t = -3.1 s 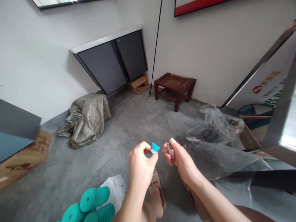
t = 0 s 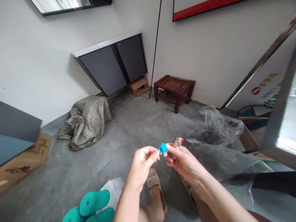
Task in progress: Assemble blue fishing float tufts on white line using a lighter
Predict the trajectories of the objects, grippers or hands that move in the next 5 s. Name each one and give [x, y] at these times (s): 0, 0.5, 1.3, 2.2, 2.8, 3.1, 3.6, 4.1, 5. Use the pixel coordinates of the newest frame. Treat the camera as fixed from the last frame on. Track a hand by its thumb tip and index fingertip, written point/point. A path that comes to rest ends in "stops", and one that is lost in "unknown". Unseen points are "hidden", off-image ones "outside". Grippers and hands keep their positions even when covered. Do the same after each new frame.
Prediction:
blue tuft on white line: [163, 148] [164, 147] [161, 147] [161, 147] [161, 148] [162, 149] [161, 148] [160, 147] [169, 162]
clear lighter with red button: [177, 146] [179, 144] [176, 145] [178, 145] [178, 144] [180, 142] [182, 140] [184, 140] [188, 143]
short thin blue strand: hidden hidden hidden hidden hidden hidden [166, 145] [167, 145] [171, 149]
left hand: [161, 151]/[161, 157] [161, 151]/[163, 157] [162, 150]/[158, 152] [163, 151]/[156, 148] [163, 149]/[156, 148] [163, 150]/[156, 148] [162, 150]/[156, 148] [159, 148]/[156, 146] [167, 147]/[172, 156]
right hand: [167, 145]/[166, 149] [167, 144]/[166, 149] [164, 147]/[164, 152] [162, 150]/[165, 151] [165, 145]/[166, 152] [166, 143]/[167, 150] [169, 142]/[169, 147] [171, 140]/[171, 145] [176, 145]/[176, 150]

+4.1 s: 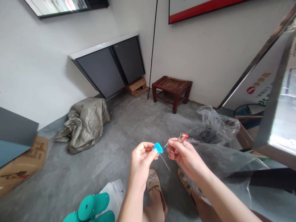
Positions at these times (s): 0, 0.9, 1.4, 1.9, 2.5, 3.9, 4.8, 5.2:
blue tuft on white line: [158, 148] [168, 163] [169, 159] [165, 160] [165, 162] [153, 157] stops
clear lighter with red button: [181, 140] [186, 143] [186, 141] [185, 141] [179, 145] [176, 153] [175, 153] [174, 152]
left hand: [158, 149]/[155, 147] [165, 147]/[170, 157] [172, 149]/[172, 155] [167, 149]/[168, 156] [170, 148]/[168, 146] [165, 148]/[165, 152] [164, 152]/[164, 155] [163, 152]/[164, 155]
right hand: [169, 140]/[169, 146] [173, 145]/[174, 150] [172, 145]/[172, 146] [170, 143]/[171, 148] [169, 144]/[170, 152] [173, 137]/[175, 158] [171, 141]/[177, 161] [170, 142]/[177, 161]

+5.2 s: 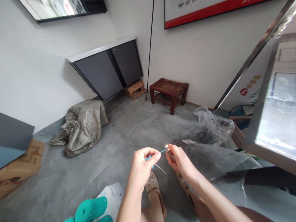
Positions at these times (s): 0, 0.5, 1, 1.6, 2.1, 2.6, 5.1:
blue tuft on white line: [149, 159] [149, 159] [140, 161] hidden hidden hidden hidden
clear lighter with red button: [170, 154] [170, 154] [161, 154] [121, 175] [117, 178] [118, 177] [237, 137]
short thin blue strand: [163, 151] [163, 151] [153, 152] [111, 176] [109, 179] [110, 178] hidden
left hand: [160, 154]/[160, 157] [160, 154]/[160, 157] [150, 155]/[150, 159] [108, 179]/[110, 181] [105, 182]/[108, 185] [107, 181]/[109, 185] unknown
right hand: [167, 144]/[174, 163] [167, 145]/[173, 164] [158, 142]/[164, 163] [117, 165]/[124, 182] [115, 169]/[120, 184] [115, 169]/[121, 184] [221, 136]/[211, 152]

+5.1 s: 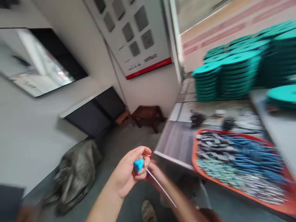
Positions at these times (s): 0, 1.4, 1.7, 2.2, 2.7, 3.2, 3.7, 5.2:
blue tuft on white line: [139, 165] [119, 183] [120, 184] [119, 183] stops
clear lighter with red button: [150, 157] [129, 175] stops
left hand: [148, 148]/[151, 154] [120, 185]/[119, 184] [121, 186]/[119, 185] [120, 186]/[118, 185] [118, 185]/[118, 185] [118, 184]/[119, 183] [119, 184]/[120, 183] [121, 184]/[120, 184]
right hand: [137, 160]/[137, 171] [121, 182]/[124, 185] [120, 180]/[124, 187] [120, 180]/[123, 185] [120, 178]/[124, 186] [121, 179]/[122, 185] [118, 181]/[122, 181] [120, 178]/[122, 182]

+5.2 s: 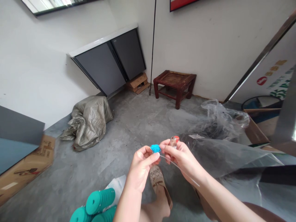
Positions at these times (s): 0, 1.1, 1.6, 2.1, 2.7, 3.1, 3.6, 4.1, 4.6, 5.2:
left hand: [162, 154]/[157, 152] [163, 155]/[157, 154] [159, 154]/[159, 147] [155, 147]/[156, 153] [157, 147]/[156, 150] [157, 147]/[157, 148] [157, 146]/[157, 149] [156, 145]/[155, 148] [157, 146]/[155, 148] [157, 147]/[157, 145]
right hand: [160, 145]/[161, 151] [161, 145]/[162, 153] [158, 151]/[159, 149] [161, 149]/[160, 146] [161, 148]/[163, 150] [156, 152]/[161, 150] [159, 145]/[162, 154] [159, 147]/[159, 151] [158, 150]/[160, 150] [158, 153]/[160, 151]

